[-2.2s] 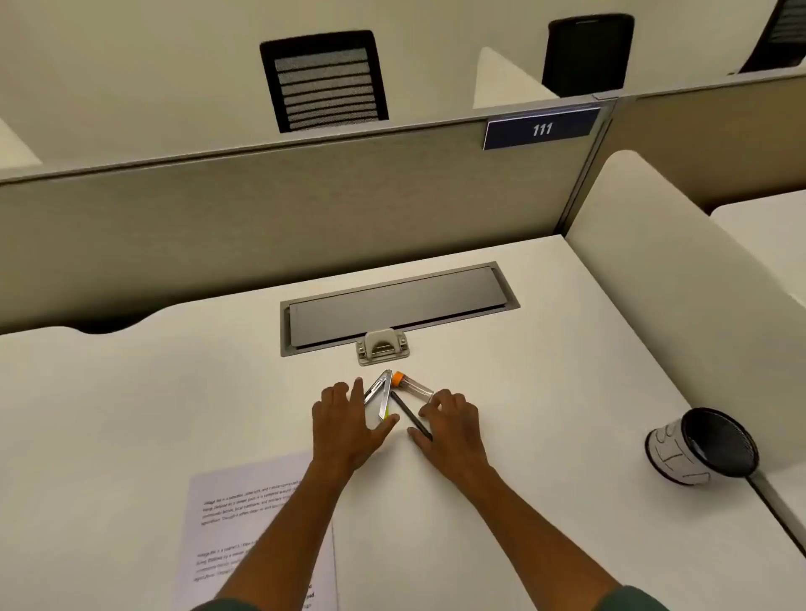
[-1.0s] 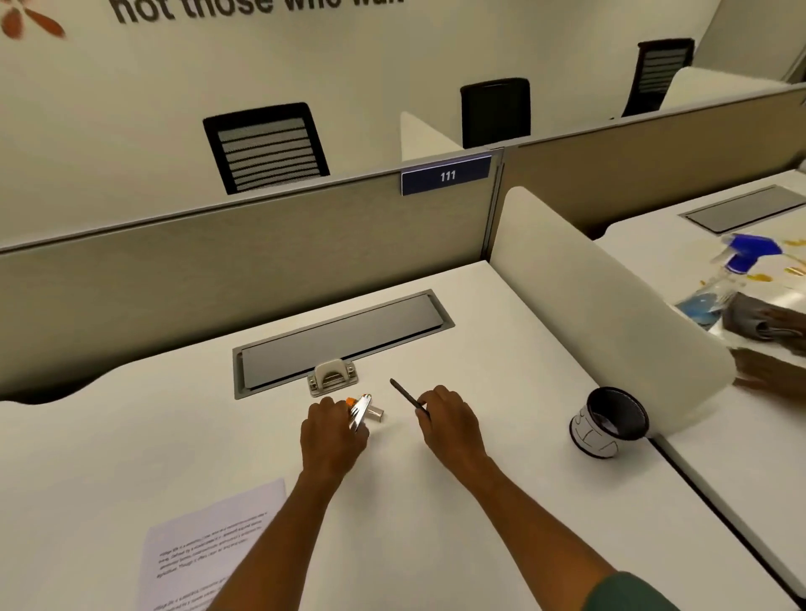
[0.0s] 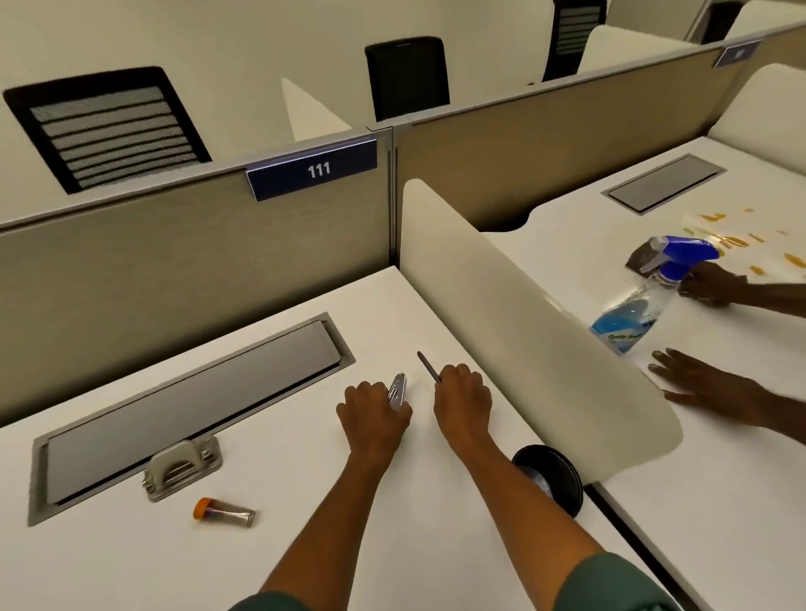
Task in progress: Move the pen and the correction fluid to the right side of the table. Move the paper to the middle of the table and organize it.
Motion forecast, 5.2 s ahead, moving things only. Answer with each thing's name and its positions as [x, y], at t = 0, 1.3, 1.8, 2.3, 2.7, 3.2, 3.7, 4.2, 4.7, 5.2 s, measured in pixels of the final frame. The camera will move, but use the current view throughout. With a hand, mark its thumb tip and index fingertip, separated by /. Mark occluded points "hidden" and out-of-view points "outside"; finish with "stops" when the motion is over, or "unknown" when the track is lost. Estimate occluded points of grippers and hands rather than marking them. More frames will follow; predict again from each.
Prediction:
small clear tube with orange cap: [223, 513] [223, 513] [223, 513] [217, 508] [223, 500] [341, 426] [436, 385] [443, 386] stops
left hand: [397, 402]/[385, 404] [352, 435]/[308, 390] [210, 553]/[151, 502] [169, 591]/[108, 550] [179, 581]/[125, 539] [268, 524]/[217, 470] [349, 469]/[309, 417] [362, 464]/[324, 416] [340, 481]/[294, 430] [283, 561]/[219, 503]
right hand: [442, 383]/[446, 380] [353, 434]/[373, 378] [242, 532]/[261, 454] [219, 529]/[231, 484] [239, 521]/[234, 492] [347, 451]/[348, 430] [434, 403]/[442, 395] [441, 399]/[445, 396] [426, 421]/[447, 393] [332, 508]/[363, 441]

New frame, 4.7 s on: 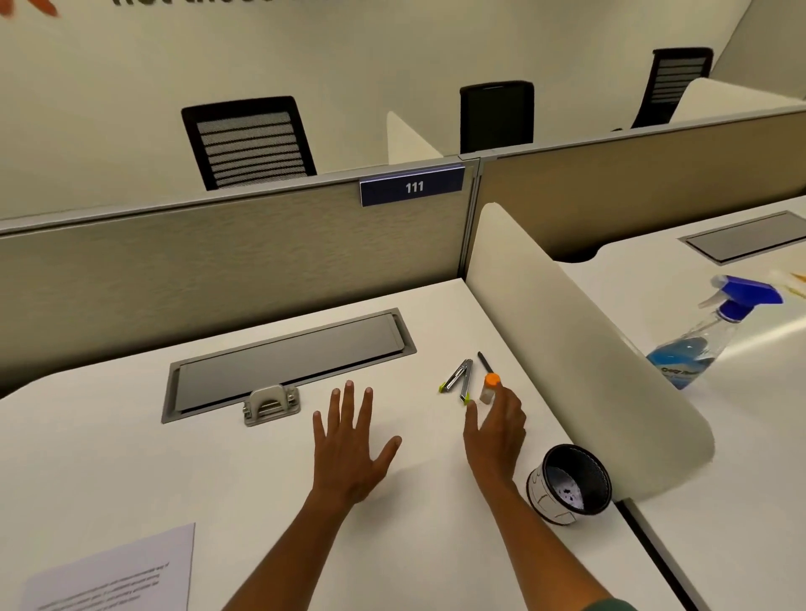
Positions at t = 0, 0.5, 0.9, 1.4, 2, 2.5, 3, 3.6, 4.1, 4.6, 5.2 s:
printed white paper sheets: [116, 577] [116, 577] [116, 577] [116, 577] [116, 577] [116, 577] [116, 577] [116, 577] [116, 577] outside outside
left hand: [395, 436]/[365, 388] [348, 477]/[308, 423] [265, 535]/[219, 476] outside/[36, 578] outside outside outside outside outside outside outside
right hand: [473, 407]/[495, 387] [388, 452]/[419, 408] [288, 510]/[320, 442] [139, 601]/[191, 511] outside/[116, 562] outside/[149, 540] [107, 592]/[155, 538] [122, 553]/[154, 532] [91, 569]/[139, 537] [65, 586]/[112, 561] [153, 563]/[160, 557]

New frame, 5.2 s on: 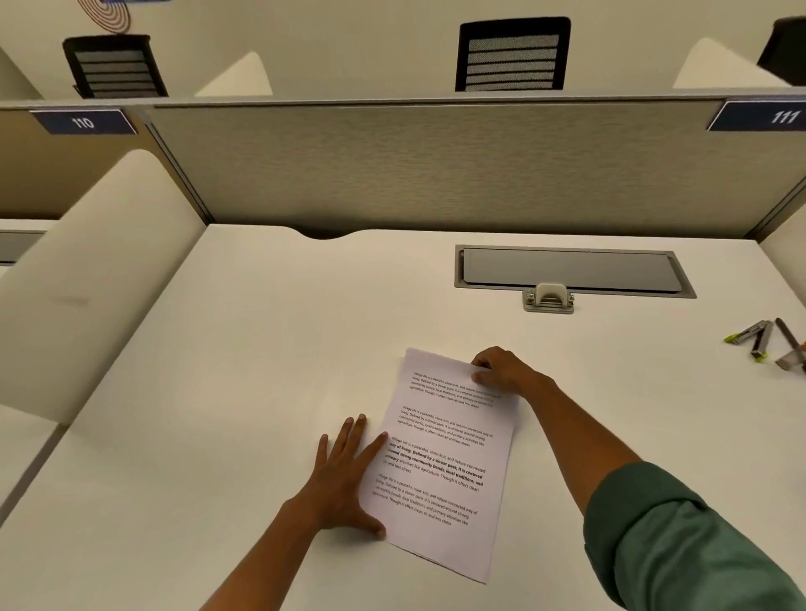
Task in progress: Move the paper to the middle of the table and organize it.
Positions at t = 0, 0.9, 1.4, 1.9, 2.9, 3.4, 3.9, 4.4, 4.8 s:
printed white paper sheets: [440, 454] [521, 439] [562, 419] [567, 416] stops
left hand: [390, 529]/[380, 427] [435, 414]/[424, 391] [492, 402]/[466, 387] [497, 414]/[506, 406] [532, 427]/[488, 388] [526, 488]/[492, 389] [518, 467]/[502, 415] [525, 472]/[505, 412] [495, 407]/[475, 386]
right hand: [476, 376]/[474, 375] [615, 433]/[608, 432] [663, 441]/[658, 437] [674, 433]/[668, 417] [639, 433]/[673, 406] [642, 491]/[686, 421] [645, 498]/[672, 442] [643, 493]/[668, 439] [678, 434]/[672, 421]

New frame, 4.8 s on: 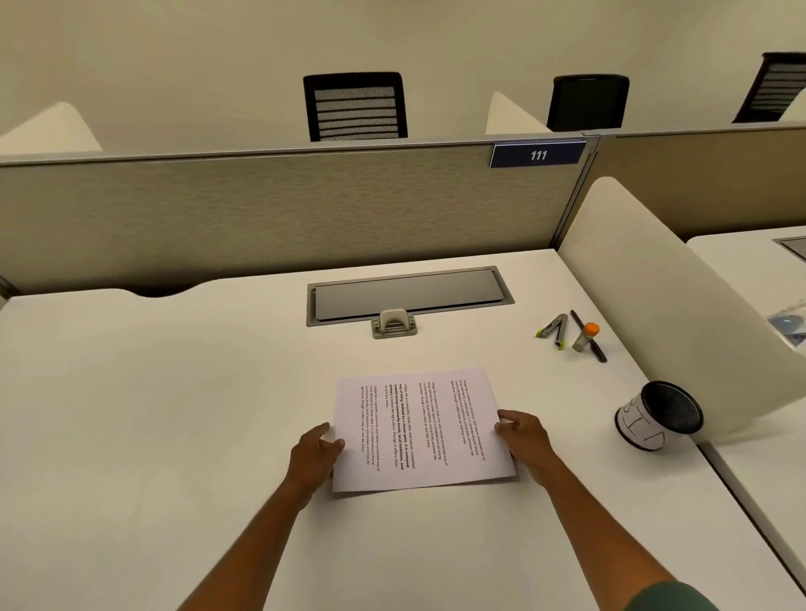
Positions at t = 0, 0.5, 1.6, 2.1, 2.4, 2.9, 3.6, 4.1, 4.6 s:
printed white paper sheets: [419, 427] [416, 414] [406, 383] [406, 383] [405, 383] [404, 381] [405, 379] stops
left hand: [341, 441]/[325, 424] [335, 419]/[329, 397] [332, 381]/[324, 365] [330, 380]/[321, 364] [330, 380]/[323, 364] [331, 379]/[325, 363] [330, 376]/[323, 360] [330, 375]/[322, 359] [331, 369]/[324, 353]
right hand: [499, 427]/[498, 416] [491, 398]/[489, 384] [478, 366]/[479, 355] [475, 367]/[478, 356] [476, 366]/[477, 354] [476, 364]/[477, 354] [475, 361]/[476, 351] stops

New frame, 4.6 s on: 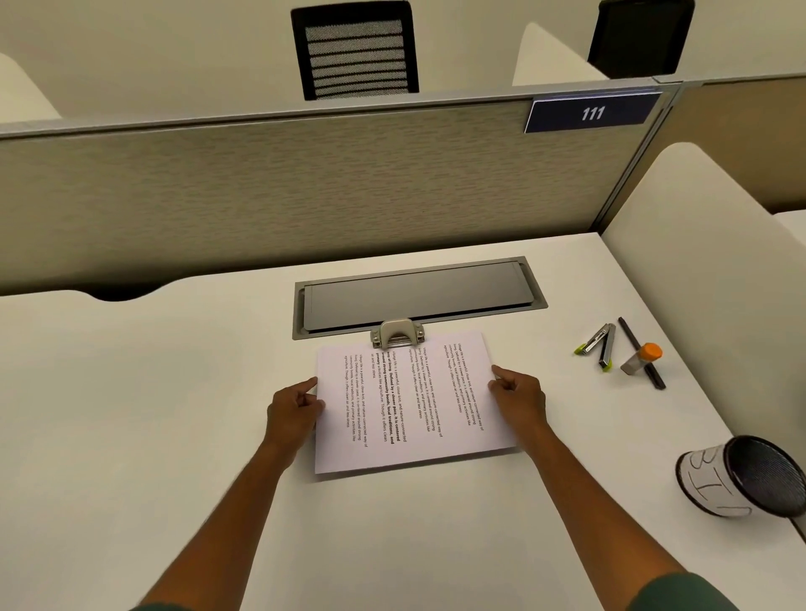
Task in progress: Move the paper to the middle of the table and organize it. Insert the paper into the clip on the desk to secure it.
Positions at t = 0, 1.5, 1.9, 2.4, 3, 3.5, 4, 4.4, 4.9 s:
left hand: [320, 401]/[312, 378] [318, 389]/[310, 374] [333, 363]/[324, 350] [398, 295]/[378, 279] [436, 298]/[416, 267] [437, 300]/[416, 272] stops
right hand: [497, 382]/[498, 368] [497, 373]/[501, 362] [464, 402]/[474, 378] [391, 432]/[410, 391] [383, 437]/[404, 395] stops

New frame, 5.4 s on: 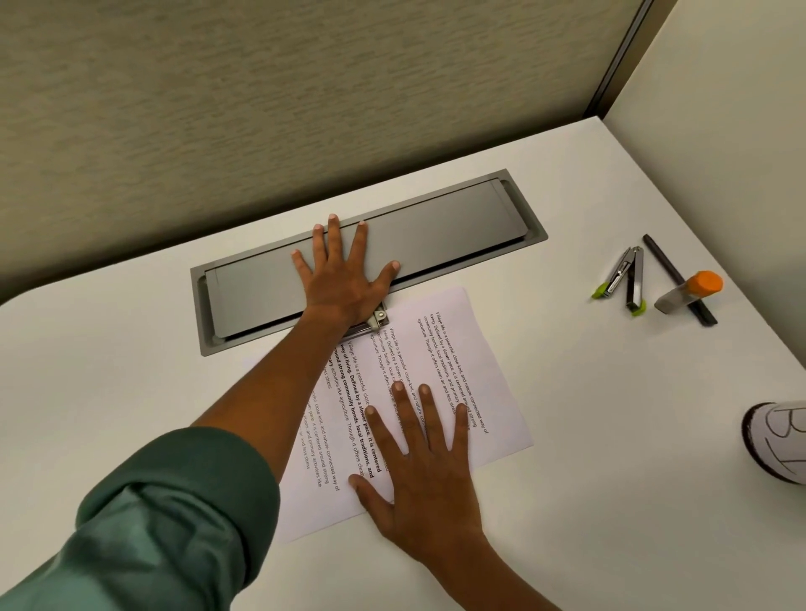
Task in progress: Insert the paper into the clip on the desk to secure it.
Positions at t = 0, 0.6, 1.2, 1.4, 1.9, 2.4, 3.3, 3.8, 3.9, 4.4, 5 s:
printed white paper sheets: [388, 406] [388, 406] [388, 406] [388, 406] [388, 406] [388, 406] [384, 407] [383, 410] [382, 413] [386, 434] [400, 503]
left hand: [395, 264]/[361, 223] [393, 262]/[361, 222] [389, 255]/[360, 232] [391, 250]/[358, 226] [302, 313]/[279, 284] [298, 384]/[274, 353] [327, 345]/[312, 337] [333, 345]/[315, 338] [332, 346]/[315, 341] [335, 366]/[318, 358] [346, 455]/[322, 438]
right hand: [352, 476]/[375, 405] [354, 474]/[375, 404] [352, 474]/[375, 405] [351, 476]/[374, 406] [357, 475]/[379, 406] [393, 419]/[404, 367] [380, 328]/[391, 299] [375, 328]/[389, 303] [375, 329]/[390, 305] [385, 335]/[399, 324] [403, 416]/[403, 390]

